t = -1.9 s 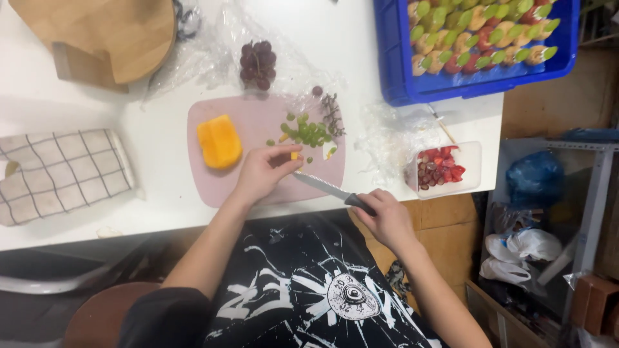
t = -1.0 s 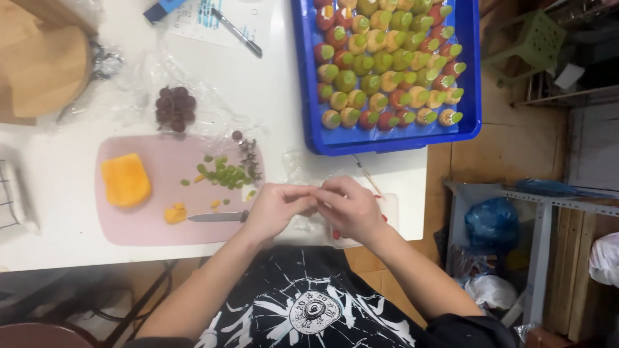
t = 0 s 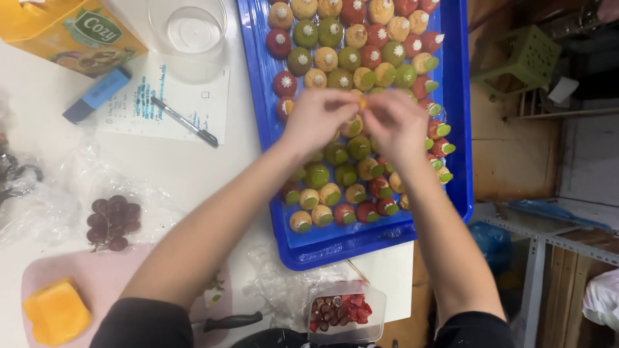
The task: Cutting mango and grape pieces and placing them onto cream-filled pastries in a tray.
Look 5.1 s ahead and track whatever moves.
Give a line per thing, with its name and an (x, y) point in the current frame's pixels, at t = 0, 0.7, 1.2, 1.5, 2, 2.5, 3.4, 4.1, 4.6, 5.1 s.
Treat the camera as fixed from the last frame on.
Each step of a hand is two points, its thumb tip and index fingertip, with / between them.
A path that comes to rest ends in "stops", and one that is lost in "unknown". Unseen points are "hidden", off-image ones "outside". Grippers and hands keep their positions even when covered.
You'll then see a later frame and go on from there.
black-handled knife: (210, 324) (210, 324) (210, 324) (210, 324) (210, 324) (210, 324) (210, 324) (210, 324) (210, 324) (213, 308)
left hand: (356, 105)/(359, 99) (330, 61)/(342, 53) (326, 94)/(336, 86) (271, 192)/(279, 177) (121, 333)/(123, 318) outside (230, 346)/(231, 329) outside/(228, 343) outside outside
right hand: (366, 107)/(368, 98) (388, 73)/(388, 67) (381, 92)/(382, 87) (394, 187)/(394, 180) outside/(283, 335) outside (352, 310)/(353, 297) (332, 317)/(330, 306) (214, 343)/(220, 336) (213, 344)/(212, 323)

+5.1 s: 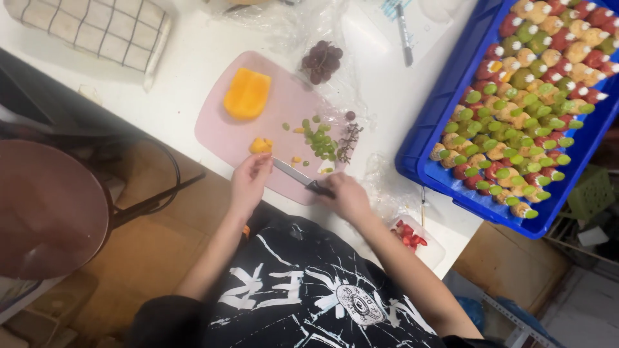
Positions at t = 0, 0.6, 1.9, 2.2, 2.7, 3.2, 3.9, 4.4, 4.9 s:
black-handled knife: (308, 182) (447, 212) (580, 127) (577, 126) (577, 127) (578, 127) (579, 128) (575, 131) (574, 131)
left hand: (270, 162)/(271, 155) (312, 148)/(315, 140) (517, 95)/(518, 93) (517, 95)/(518, 94) (511, 95)/(513, 94) (511, 95)/(513, 94) (514, 94)/(518, 92) (516, 98)/(517, 96) (512, 99)/(513, 98)
right hand: (319, 196)/(325, 183) (455, 239)/(454, 222) (586, 144)/(590, 137) (584, 141)/(586, 136) (584, 140)/(585, 137) (585, 140)/(586, 135) (585, 145)/(586, 136) (583, 146)/(583, 140) (582, 146)/(579, 138)

